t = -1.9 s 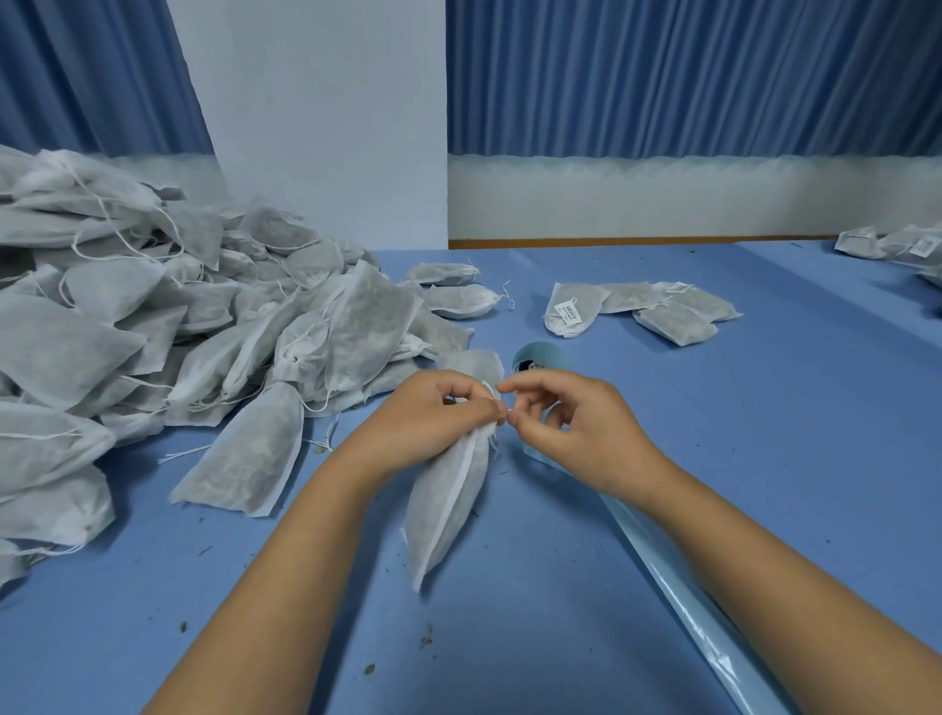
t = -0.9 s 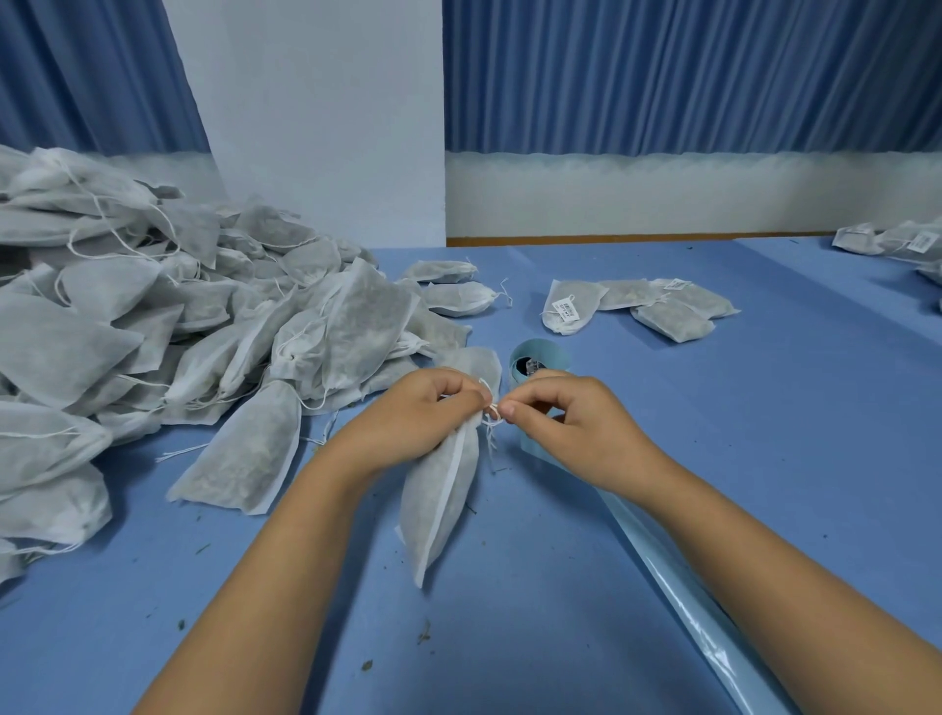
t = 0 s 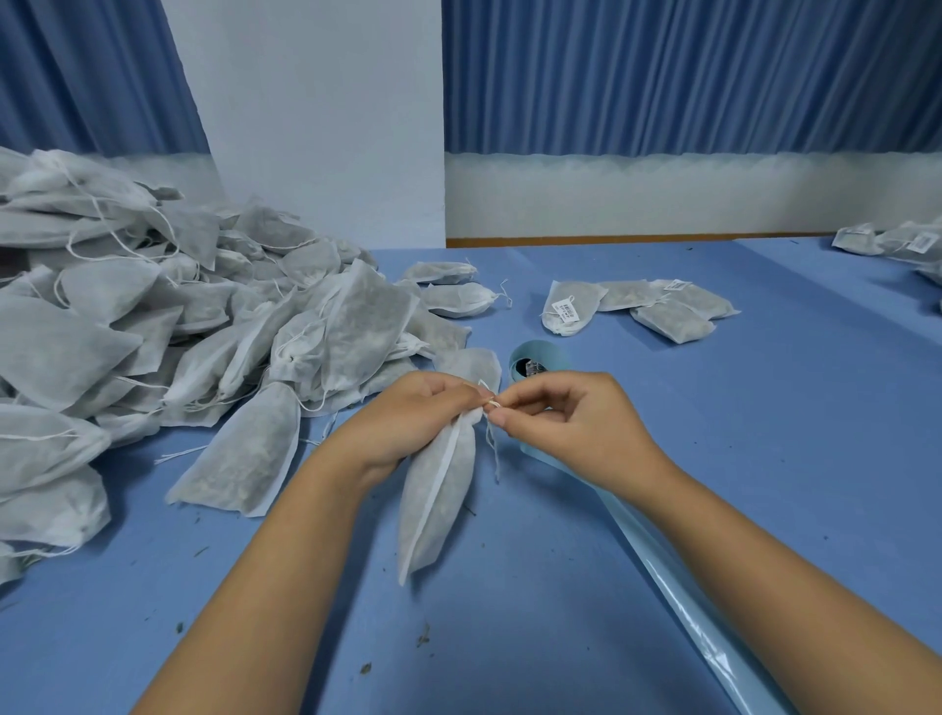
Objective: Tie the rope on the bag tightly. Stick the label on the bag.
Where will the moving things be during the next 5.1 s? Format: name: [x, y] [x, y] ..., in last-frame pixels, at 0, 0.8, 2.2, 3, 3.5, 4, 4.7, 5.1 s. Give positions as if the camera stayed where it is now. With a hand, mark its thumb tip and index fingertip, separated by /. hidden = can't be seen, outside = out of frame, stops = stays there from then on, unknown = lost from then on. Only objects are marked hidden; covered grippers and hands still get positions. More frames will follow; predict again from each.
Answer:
white drawstring bag: [437, 489] [441, 508] [481, 406] [454, 441] [446, 436] [426, 426] stops
label roll with blue backing strip: [536, 363] [536, 363] [536, 363] [536, 382] [525, 391] [528, 379] stops
left hand: [490, 394]/[505, 411] [508, 410]/[523, 435] [463, 341]/[465, 359] [460, 402]/[467, 398] [463, 399]/[489, 401] [450, 392]/[486, 399] stops
right hand: [494, 413]/[494, 406] [540, 362]/[535, 376] [490, 405]/[492, 408] [574, 368]/[593, 358] [532, 404]/[523, 365] [497, 427]/[529, 404] [501, 436]/[494, 399] [505, 419]/[499, 395]

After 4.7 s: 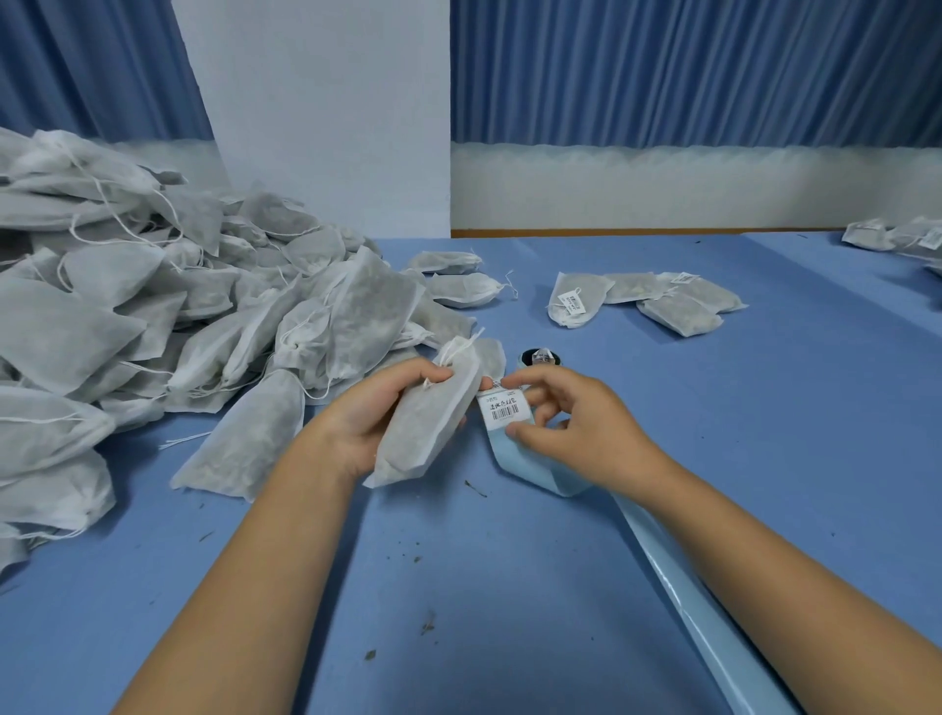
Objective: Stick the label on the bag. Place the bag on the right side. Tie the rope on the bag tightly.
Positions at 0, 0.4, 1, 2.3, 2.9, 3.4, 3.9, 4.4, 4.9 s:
white drawstring bag: [427, 416] [426, 417] [473, 468] [495, 429] [496, 407] [669, 281] stops
white drawstring bag: [369, 308] [369, 308] [369, 308] [369, 308] [369, 308] [372, 309] [399, 319] [482, 297] [463, 296]
white barcode label: [505, 408] [505, 402] [535, 311] [512, 377] [507, 350] [649, 285] stops
left hand: [452, 379]/[490, 386] [453, 379]/[491, 388] [505, 425]/[514, 422] [502, 361]/[520, 373] [477, 329]/[500, 367] [371, 375]/[342, 356] [376, 361]/[367, 371] [490, 330]/[487, 351] [491, 341]/[481, 362]
right hand: [507, 426]/[500, 389] [511, 410]/[505, 386] [518, 373]/[534, 316] [513, 378]/[534, 345] [512, 383]/[536, 363] [569, 346]/[566, 311] [539, 380]/[520, 375] [515, 374]/[494, 357] [509, 390]/[494, 375]

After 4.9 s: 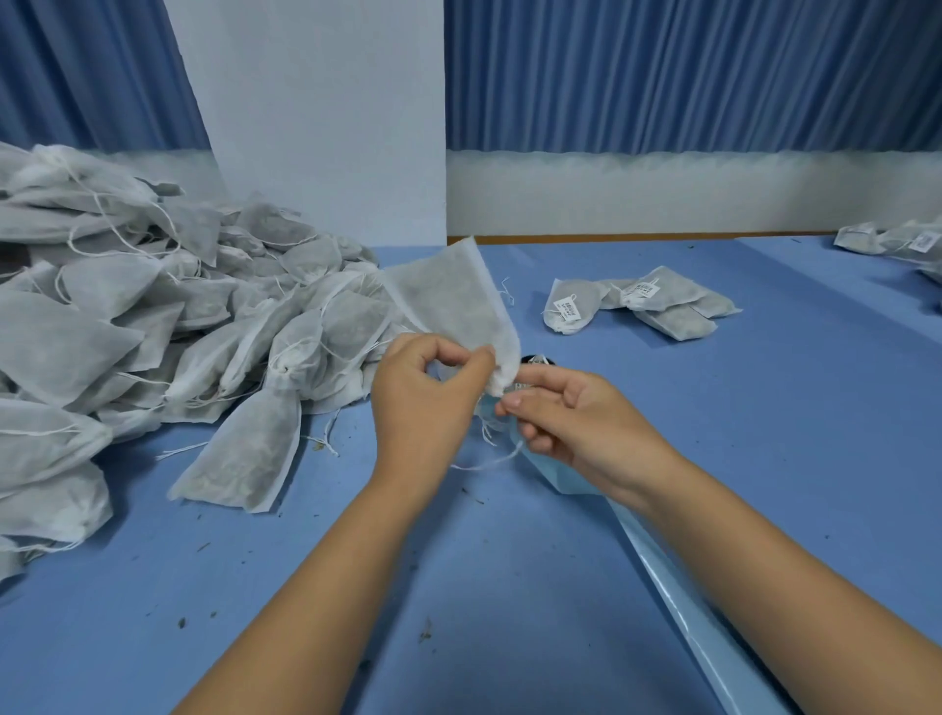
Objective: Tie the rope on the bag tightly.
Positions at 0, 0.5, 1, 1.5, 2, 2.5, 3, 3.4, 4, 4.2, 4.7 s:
white drawstring bag: [456, 305] [476, 407] [464, 442] [458, 464] [449, 462] [447, 463] [444, 467] [441, 469] [445, 462] [446, 461] [438, 469]
left hand: [486, 349]/[476, 370] [523, 403]/[519, 395] [513, 367]/[528, 366] [511, 407]/[519, 431] [498, 391]/[513, 413] [497, 390]/[506, 408] [504, 398]/[501, 414] [492, 400]/[501, 409] [497, 388]/[516, 404] [506, 385]/[511, 397] [505, 391]/[511, 410]
right hand: [504, 397]/[489, 382] [516, 397]/[509, 385] [526, 385]/[514, 391] [513, 387]/[513, 355] [511, 406]/[505, 401] [503, 411]/[529, 396] [511, 403]/[500, 412] [511, 401]/[505, 411] [512, 405]/[503, 394] [506, 398]/[503, 395] [533, 369]/[528, 372]

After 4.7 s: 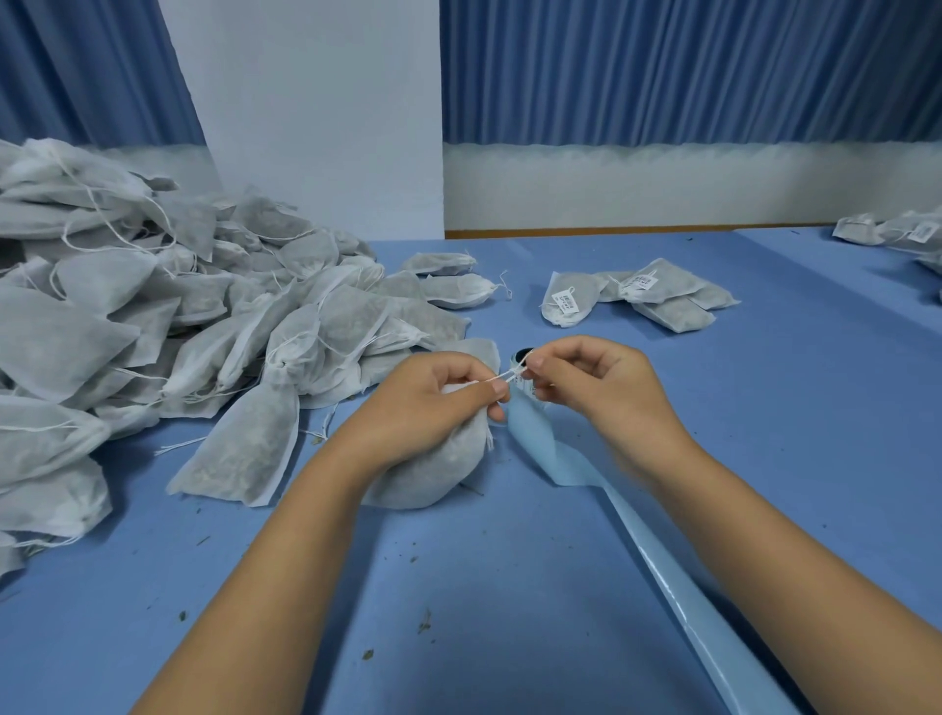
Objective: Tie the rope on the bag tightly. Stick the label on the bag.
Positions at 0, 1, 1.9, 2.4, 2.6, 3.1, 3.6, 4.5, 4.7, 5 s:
white drawstring bag: [436, 461] [461, 427] [424, 464] [422, 435] [429, 439] [423, 430] [420, 409] [413, 423] [409, 433] [386, 446]
label roll with blue backing strip: [525, 363] hidden [494, 351] [482, 336] [471, 351] [412, 349] [383, 324] [380, 346] [387, 357] [417, 378]
white barcode label: hidden hidden hidden hidden hidden [471, 415] [501, 385] [485, 397] [500, 438] [506, 414]
left hand: [502, 383]/[509, 403] [475, 338]/[476, 362] [452, 397]/[458, 405] [465, 326]/[464, 337] [471, 340]/[449, 341] [418, 341]/[444, 331] [395, 325]/[411, 313] [389, 349]/[404, 334] [391, 352]/[407, 346] [421, 361]/[400, 348]
right hand: [531, 362]/[526, 364] [487, 402]/[482, 398] [509, 357]/[505, 369] [502, 355]/[496, 348] [484, 382]/[477, 370] [468, 405]/[458, 398] [512, 411]/[486, 400] [490, 411]/[492, 388] [483, 415]/[501, 391] [488, 379]/[509, 377]

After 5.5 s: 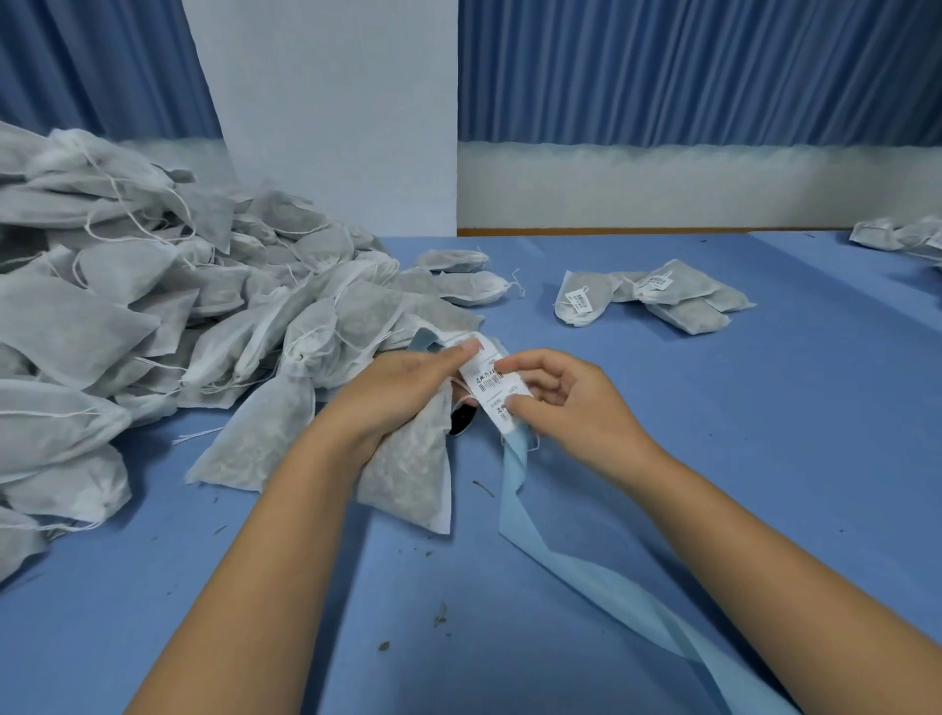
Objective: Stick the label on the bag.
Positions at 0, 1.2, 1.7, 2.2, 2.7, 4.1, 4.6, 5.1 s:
white drawstring bag: [412, 464] [424, 464] [383, 470] [416, 452] [426, 428] [500, 415] [482, 406] [490, 413]
label roll with blue backing strip: [458, 408] [456, 408] [467, 405] [482, 401] stops
white barcode label: [508, 410] [511, 389] [502, 307] [504, 318] [562, 280] [572, 288] [513, 363] [511, 371]
left hand: [477, 339]/[488, 375] [473, 365]/[484, 384] [481, 364]/[485, 396] [475, 343]/[495, 365] [455, 369]/[456, 375] [523, 381]/[517, 378] [501, 374]/[493, 370] [510, 354]/[503, 377]
right hand: [507, 401]/[496, 370] [504, 398]/[510, 393] [493, 397]/[497, 325] [493, 405]/[496, 335] [535, 351]/[557, 296] [542, 328]/[571, 284] [523, 356]/[525, 364] [505, 377]/[522, 350]

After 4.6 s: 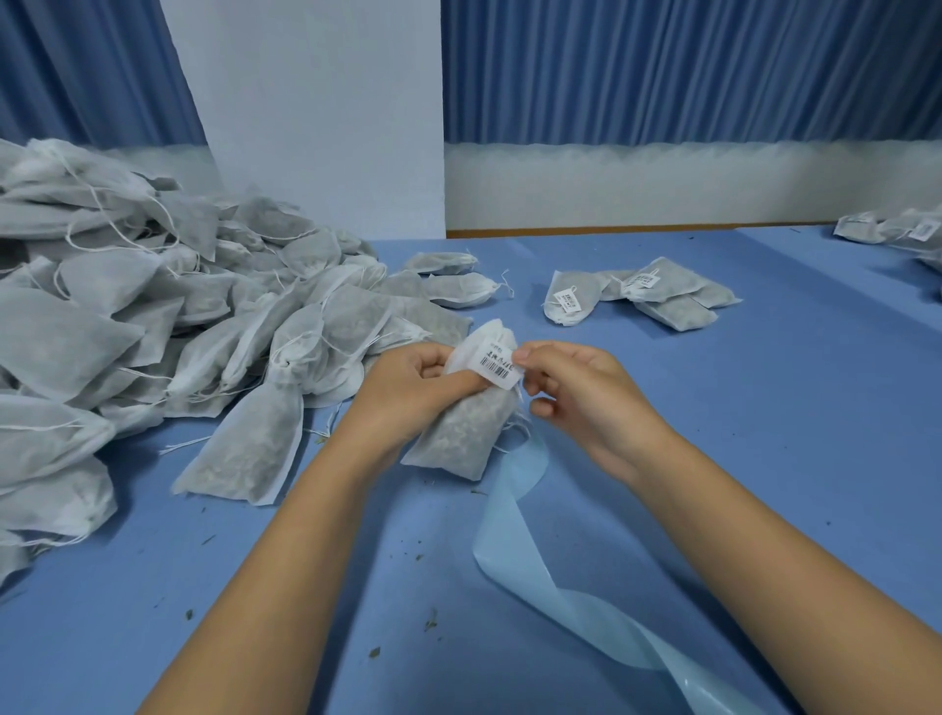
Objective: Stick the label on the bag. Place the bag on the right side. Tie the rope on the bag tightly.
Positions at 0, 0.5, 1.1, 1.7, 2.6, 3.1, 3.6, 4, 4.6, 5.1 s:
white drawstring bag: [469, 408] [477, 415] [473, 413] [538, 311] [582, 288] stops
white drawstring bag: [299, 348] [299, 348] [299, 348] [299, 348] [350, 327] [466, 348] [467, 350] [448, 386] [464, 440] [424, 465]
white barcode label: [497, 364] [496, 373] [492, 367] [576, 278] [567, 294] stops
left hand: [488, 376]/[480, 372] [497, 356]/[490, 378] [481, 343]/[494, 366] [384, 323]/[393, 343] [367, 321]/[341, 296] [467, 355]/[463, 327] [464, 357]/[461, 327] [468, 364]/[458, 374] [483, 344]/[507, 356] [504, 390]/[510, 411]
right hand: [509, 357]/[510, 365] [492, 379]/[509, 352] [500, 364]/[494, 379] [553, 325]/[559, 299] [510, 380]/[496, 374] [479, 387]/[471, 365] [510, 351]/[502, 363] [556, 314]/[553, 327] [538, 331]/[535, 346] [509, 361]/[502, 367]

